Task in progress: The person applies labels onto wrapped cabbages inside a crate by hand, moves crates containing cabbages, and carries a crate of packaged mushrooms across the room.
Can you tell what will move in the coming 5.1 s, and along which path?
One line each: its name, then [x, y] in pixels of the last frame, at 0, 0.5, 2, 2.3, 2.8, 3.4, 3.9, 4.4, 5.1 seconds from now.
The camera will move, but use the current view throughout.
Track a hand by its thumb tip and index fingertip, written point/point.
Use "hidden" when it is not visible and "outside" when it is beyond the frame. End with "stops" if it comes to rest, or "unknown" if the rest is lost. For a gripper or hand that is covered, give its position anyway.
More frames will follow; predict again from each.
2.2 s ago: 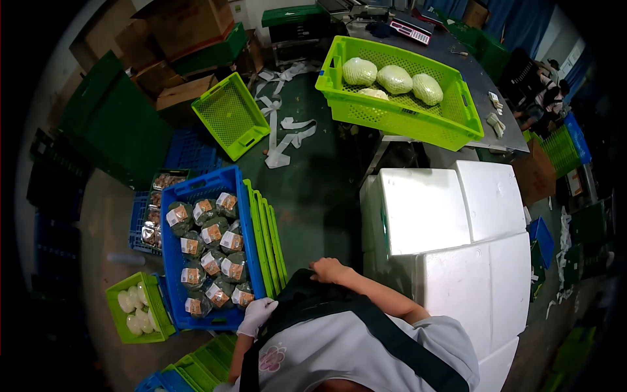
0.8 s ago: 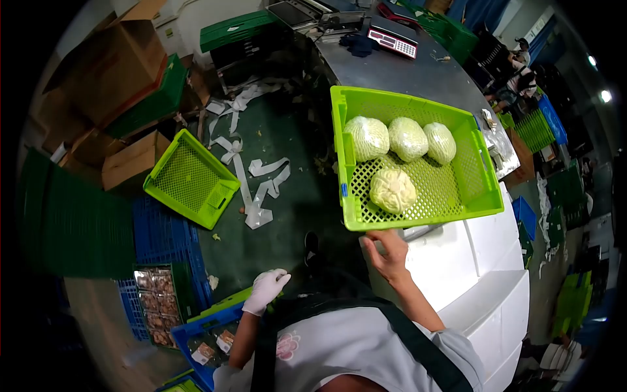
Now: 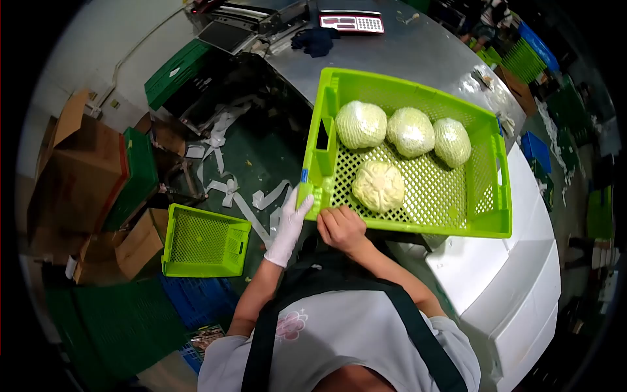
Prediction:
lime green crate with four cabbages: [407, 159] [405, 149] [410, 163] [446, 201] [499, 292] [518, 343] [474, 377] [505, 375] [530, 363]
left hand: [310, 194]/[307, 182] [302, 155]/[305, 158] [370, 73]/[367, 81] [492, 130]/[483, 136] [575, 260]/[568, 259] [585, 324]/[583, 321] [546, 377]/[545, 373] [565, 362]/[564, 359] unknown
right hand: [322, 213]/[325, 212] [311, 172]/[312, 171] [489, 258]/[485, 262] [493, 322]/[488, 322] outside outside outside outside outside

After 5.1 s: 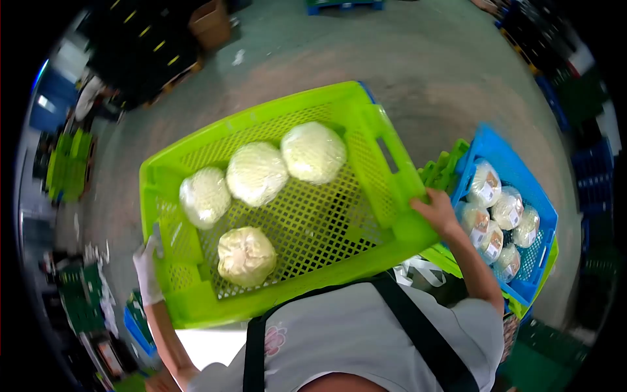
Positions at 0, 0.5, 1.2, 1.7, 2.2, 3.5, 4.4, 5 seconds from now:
lime green crate with four cabbages: [284, 208] [349, 46] [418, 19] [513, 50] [543, 55] [561, 89] stops
left hand: [153, 234]/[158, 242] [254, 46]/[256, 51] outside [489, 21]/[487, 22] [526, 32]/[525, 33] [560, 78]/[558, 77] [555, 77]/[554, 77] [563, 82]/[563, 82]
right hand: [408, 196]/[413, 192] [409, 59]/[414, 66] [451, 49]/[453, 56] [529, 74]/[530, 79] [556, 78]/[556, 81] [562, 101]/[561, 102] [566, 100]/[567, 104] [561, 100]/[561, 102]

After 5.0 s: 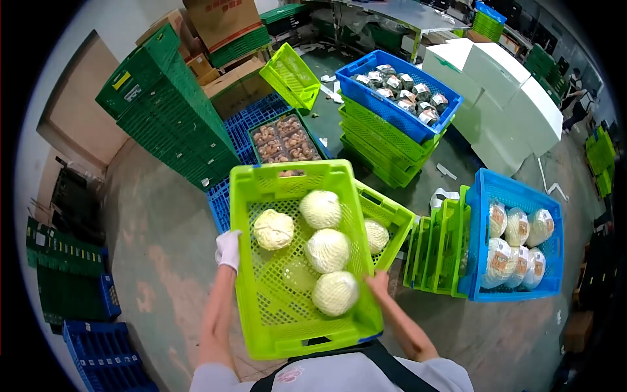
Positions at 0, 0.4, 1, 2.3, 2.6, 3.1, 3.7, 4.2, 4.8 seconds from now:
lime green crate with four cabbages: [302, 257] [340, 243] [340, 249] [346, 240] [339, 233] [340, 233] [344, 225] [334, 228] [340, 235]
left hand: [240, 232]/[240, 231] [298, 193]/[294, 190] [307, 192]/[305, 190] [284, 228]/[280, 226] [277, 224]/[272, 226] [278, 221]/[272, 223] [281, 219]/[275, 216] [251, 263]/[246, 257] [255, 267]/[246, 260]
right hand: [364, 275]/[369, 272] [372, 304]/[374, 302] [362, 308]/[366, 306] [364, 290]/[370, 291] [367, 284]/[372, 287] [368, 277]/[373, 284] [372, 270]/[377, 276] [367, 276]/[376, 278] [340, 325]/[347, 322]

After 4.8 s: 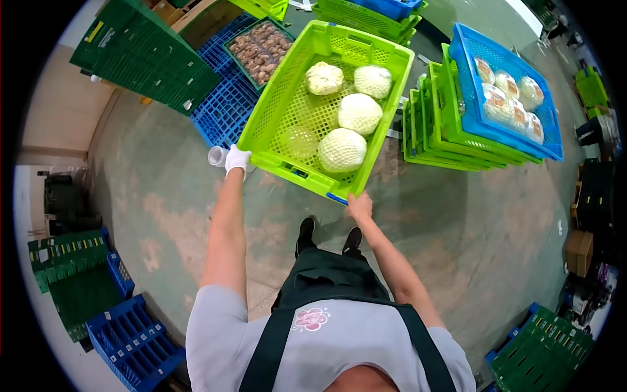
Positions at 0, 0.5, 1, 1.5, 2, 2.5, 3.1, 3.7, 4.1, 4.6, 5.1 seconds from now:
lime green crate with four cabbages: [331, 110] [333, 117] [336, 121] [335, 123] [344, 124] [348, 126] [338, 84] stops
dark green crate of packaged mushrooms: [263, 53] [263, 53] [263, 53] [263, 53] [263, 53] [263, 53] [263, 53] [263, 53] [265, 53] [247, 72] [245, 79]
left hand: [249, 152]/[239, 148] [254, 148]/[254, 149] [257, 155]/[258, 155] [257, 160]/[257, 162] [247, 169]/[242, 167] [220, 241]/[222, 244] [185, 177]/[188, 179] [180, 200]/[182, 204] [184, 183]/[186, 187] [213, 108]/[213, 112] [225, 103]/[228, 112]
right hand: [350, 196]/[356, 195] [363, 197]/[365, 194] [367, 201]/[369, 201] [367, 204]/[369, 204] [372, 204]/[375, 202] [371, 196]/[381, 191] [254, 104]/[256, 104] [293, 84]/[295, 87] [293, 82]/[290, 84] [269, 117]/[262, 122] [262, 122]/[260, 124]

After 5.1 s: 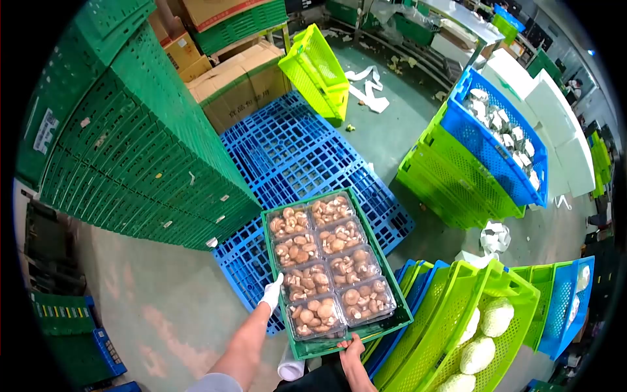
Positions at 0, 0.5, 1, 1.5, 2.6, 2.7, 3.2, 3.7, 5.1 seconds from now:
dark green crate of packaged mushrooms: [328, 267] [331, 266] [305, 290] [292, 334] outside outside outside outside hidden
left hand: [281, 275]/[283, 286] [288, 275]/[284, 280] [250, 305]/[250, 312] [211, 351]/[207, 360] outside outside outside outside outside
right hand: [352, 333]/[351, 339] [362, 333]/[366, 336] [362, 361]/[368, 366] outside outside outside outside outside unknown

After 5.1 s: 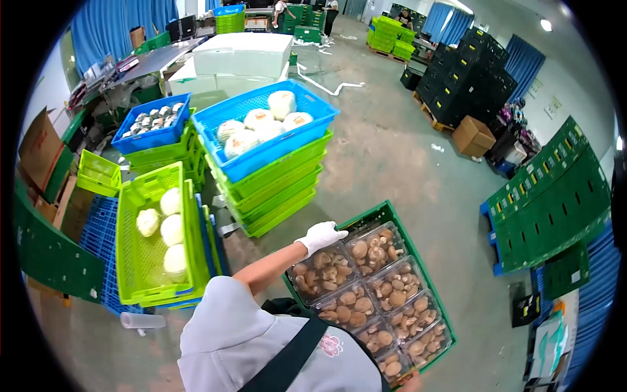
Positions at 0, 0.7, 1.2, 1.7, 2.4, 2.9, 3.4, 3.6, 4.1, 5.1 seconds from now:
dark green crate of packaged mushrooms: [372, 299] [425, 194] [411, 147] [396, 106] [370, 69] [359, 54] [354, 45] [350, 44] [345, 36] [333, 26]
left hand: [348, 231]/[334, 230] [386, 152]/[374, 156] [370, 120]/[361, 125] [361, 86]/[355, 91] [337, 61]/[335, 65] [333, 46]/[329, 49] [332, 38]/[328, 41] [332, 37]/[327, 40] [328, 30]/[324, 32] [316, 23]/[314, 25]
right hand: [418, 362]/[414, 367] [473, 237]/[473, 240] [455, 172]/[456, 174] [438, 128]/[439, 129] [399, 77]/[400, 78] [388, 63]/[388, 64] [379, 52]/[380, 52] [376, 51]/[376, 51] [369, 42]/[369, 43] [349, 28]/[350, 29]

